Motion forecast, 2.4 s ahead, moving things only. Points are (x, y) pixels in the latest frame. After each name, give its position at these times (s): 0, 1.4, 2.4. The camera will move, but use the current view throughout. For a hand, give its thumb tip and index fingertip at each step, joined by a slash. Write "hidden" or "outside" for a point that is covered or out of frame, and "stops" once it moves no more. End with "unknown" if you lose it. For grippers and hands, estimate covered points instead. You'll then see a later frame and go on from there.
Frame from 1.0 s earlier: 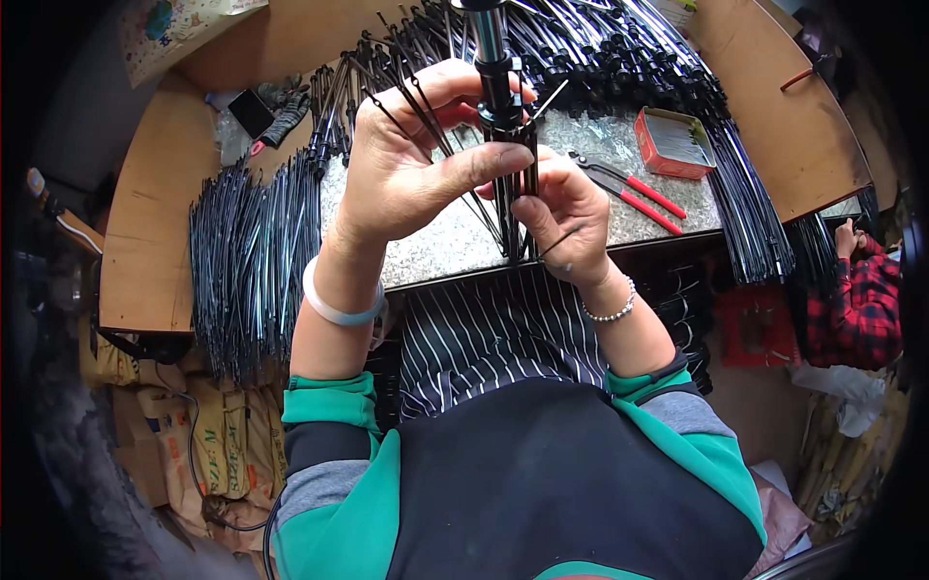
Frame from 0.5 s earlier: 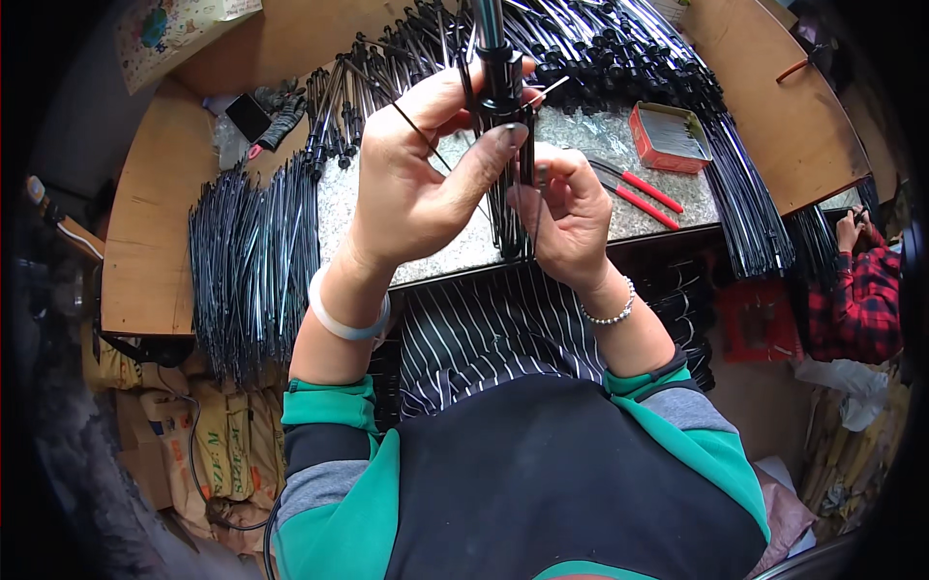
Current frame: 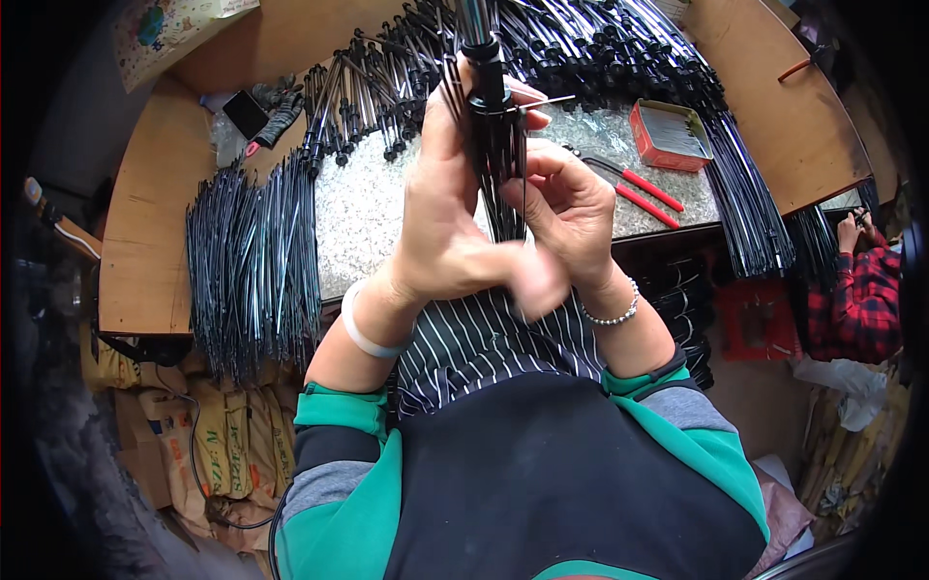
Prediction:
black umbrella frame with shaft and ribs: (492, 113) (475, 267) (417, 210)
red-handled pliers: (627, 186) (627, 186) (581, 213)
left hand: (505, 144)/(485, 44) (516, 259)/(511, 213) (453, 211)/(465, 190)
right hand: (504, 192)/(506, 165) (495, 275)/(502, 262) (613, 264)/(611, 259)

